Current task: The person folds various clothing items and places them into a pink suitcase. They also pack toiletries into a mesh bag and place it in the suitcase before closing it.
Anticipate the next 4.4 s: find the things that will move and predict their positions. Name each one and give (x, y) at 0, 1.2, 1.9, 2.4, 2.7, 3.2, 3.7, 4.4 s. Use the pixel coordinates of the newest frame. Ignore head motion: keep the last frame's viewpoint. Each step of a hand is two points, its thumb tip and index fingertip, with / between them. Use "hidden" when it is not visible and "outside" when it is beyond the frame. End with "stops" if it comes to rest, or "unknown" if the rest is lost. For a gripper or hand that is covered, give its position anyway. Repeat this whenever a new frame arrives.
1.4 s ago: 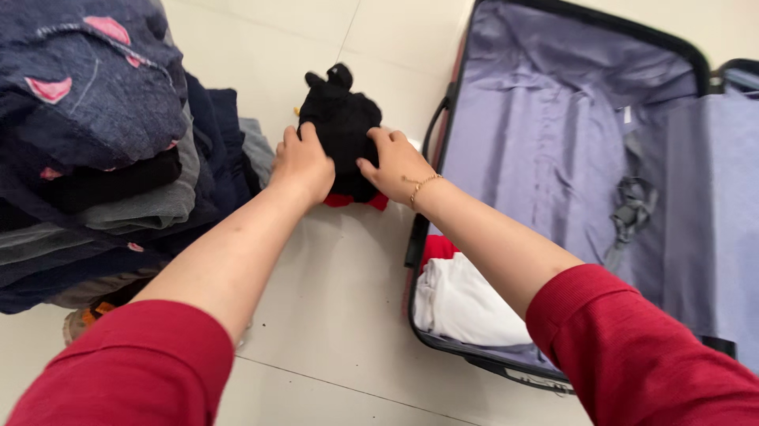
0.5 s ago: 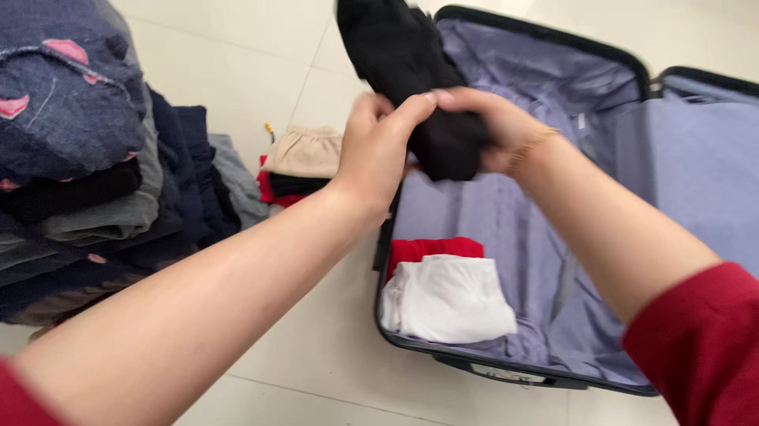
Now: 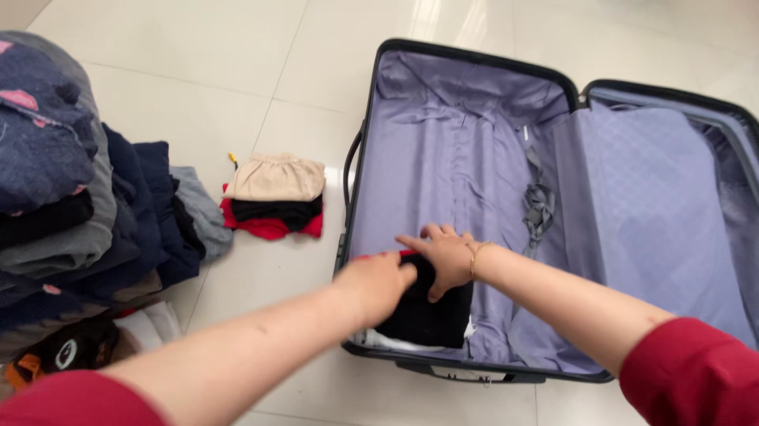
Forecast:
small black folded garment: (425, 308) (405, 300) stops
stack of beige, black and red shorts: (275, 192) (282, 192) (369, 125) (444, 212) (416, 216) (403, 215) (402, 222) (402, 222)
bundle of brown, white and black-orange clothes: (77, 351) (77, 351) (77, 351) (77, 351) (77, 351) (77, 351) (77, 351) (68, 381)
left hand: (390, 287)/(400, 278) (270, 187)/(238, 211) (334, 131)/(343, 119) (411, 206)/(395, 197) (393, 233)/(369, 204) (398, 247)/(404, 206) (167, 344)/(171, 289) (46, 391)/outside
right hand: (437, 301)/(400, 240) (308, 222)/(281, 179) (419, 136)/(394, 141) (484, 225)/(461, 213) (431, 240)/(425, 225) (420, 236)/(407, 199) (210, 312)/(182, 263) (100, 372)/(176, 308)

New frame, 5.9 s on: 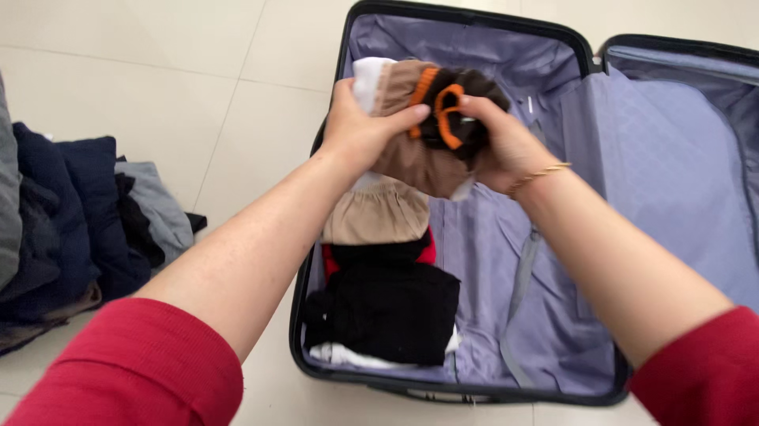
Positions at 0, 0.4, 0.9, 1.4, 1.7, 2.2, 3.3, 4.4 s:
bundle of brown, white and black-orange clothes: (421, 124) (406, 159) (386, 154) (355, 169) stops
navy garment with pink watermelon print: outside outside outside outside outside outside (528, 203) (468, 178)
left hand: (422, 111)/(370, 82) (383, 136)/(387, 88) (385, 178)/(382, 120) (39, 143)/outside outside outside (488, 162)/(515, 163) (278, 189)/(254, 111)
right hand: (465, 103)/(444, 103) (408, 137)/(405, 133) (395, 161)/(393, 122) (161, 146)/(119, 62) outside outside (620, 185)/(582, 146) (350, 188)/(351, 144)

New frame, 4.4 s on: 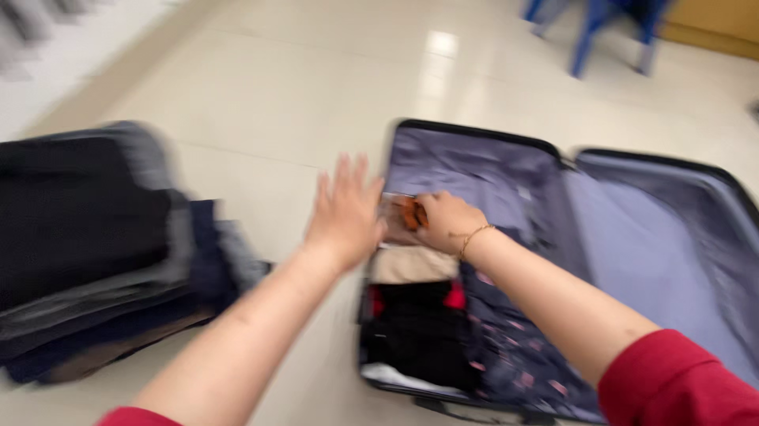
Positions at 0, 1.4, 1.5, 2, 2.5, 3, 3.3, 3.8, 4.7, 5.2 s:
large black folded garment: (77, 213) (140, 116) (277, 107) (521, 322) (516, 300) stops
left hand: (381, 223)/(377, 174) (168, 80)/(190, 95) (272, 86)/(307, 100) (505, 321)/(486, 293) (518, 361)/(507, 304) outside/(525, 368) outside/(511, 381) outside/(510, 373) outside/(502, 363) (264, 269)/(261, 226)
right hand: (421, 230)/(421, 202) (277, 147)/(273, 125) (388, 130)/(401, 89) (564, 367)/(563, 337) (535, 405)/(517, 313) (529, 405)/(515, 313) (537, 417)/(516, 333) (519, 390)/(509, 321) (516, 400)/(498, 320) (341, 279)/(336, 270)

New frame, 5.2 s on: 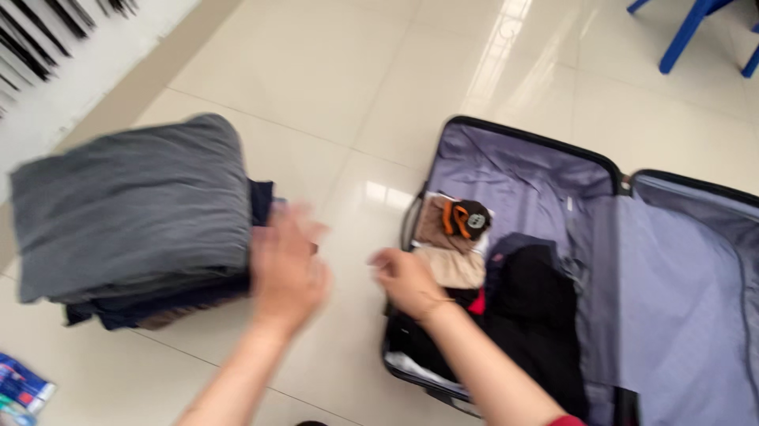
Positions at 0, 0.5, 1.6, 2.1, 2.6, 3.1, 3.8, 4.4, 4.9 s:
dark grey folded garment: (133, 213) (103, 220) (551, 178) (553, 199) (598, 214) stops
slate navy folded garment: hidden (197, 232) (197, 232) (197, 232) (197, 232) (197, 232) (254, 194) (536, 153) (512, 181)
left hand: (316, 265)/(317, 228) (105, 293)/(136, 300) (473, 189)/(460, 167) (505, 239)/(519, 205) (432, 225)/(433, 191) (207, 310)/(195, 239) (174, 248)/(173, 205) (475, 156)/(504, 134) (438, 217)/(437, 182)
right hand: (378, 275)/(375, 265) (199, 241)/(263, 246) (625, 241)/(604, 230) (551, 261)/(572, 218) (500, 225)/(511, 192) (228, 260)/(264, 215) (282, 182)/(277, 167) (599, 185)/(596, 182) (508, 224)/(521, 198)

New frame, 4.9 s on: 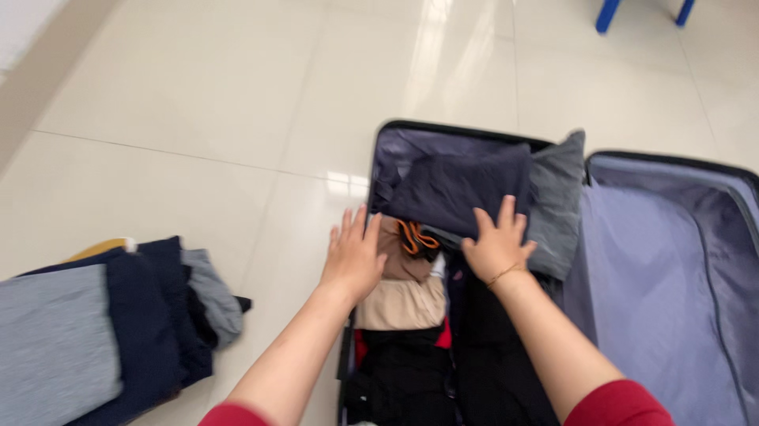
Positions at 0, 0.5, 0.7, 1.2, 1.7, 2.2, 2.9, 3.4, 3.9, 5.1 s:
slate navy folded garment: (463, 189) (520, 205) stops
light grey folded garment: (57, 343) (57, 343) (82, 338) (70, 362) (328, 282) (442, 191) stops
navy folded garment: (142, 331) (142, 331) (142, 331) (142, 331) (142, 331) (142, 331) (142, 331) (34, 374) outside (537, 380)
left hand: (382, 257)/(375, 214) (62, 396)/(20, 368) outside/(14, 420) (27, 407)/(78, 393) (300, 281)/(313, 242) (412, 195)/(391, 162) (388, 252)/(377, 212) (105, 425)/outside outside/(40, 421) (525, 396)/(530, 344)
right hand: (464, 246)/(474, 213) (177, 359)/(194, 326) (142, 370)/(185, 349) (87, 410)/(101, 406) (358, 289)/(357, 243) (465, 213)/(505, 179) (433, 219)/(445, 193) (161, 383)/(207, 343) outside (533, 379)/(570, 343)

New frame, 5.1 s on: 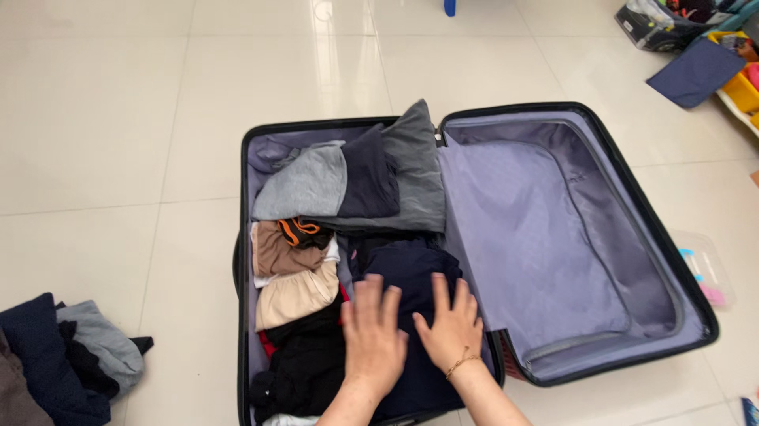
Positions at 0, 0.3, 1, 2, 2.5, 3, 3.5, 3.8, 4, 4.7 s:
navy folded garment: (409, 319) (393, 322) (398, 303) stops
brown and mustard folded clothes: (14, 388) (14, 388) (14, 388) (159, 334) (310, 195) (301, 197) stops
dark navy folded garment: (50, 361) (50, 361) (50, 361) (50, 361) (50, 361) (50, 361) (50, 361) (50, 361) (50, 361) outside
left hand: (404, 337)/(391, 290) (394, 384)/(368, 298) outside (45, 412)/(19, 366) (264, 196)/(249, 183) (314, 201)/(292, 168) (303, 249)/(274, 205) (233, 328)/(219, 291) outside outside
right hand: (420, 322)/(442, 281) (385, 336)/(392, 288) outside/(52, 425) (261, 337)/(279, 302) (341, 221)/(353, 196) (298, 176)/(307, 149) (294, 215)/(309, 177) (264, 271)/(269, 228) (126, 400)/(135, 368) outside

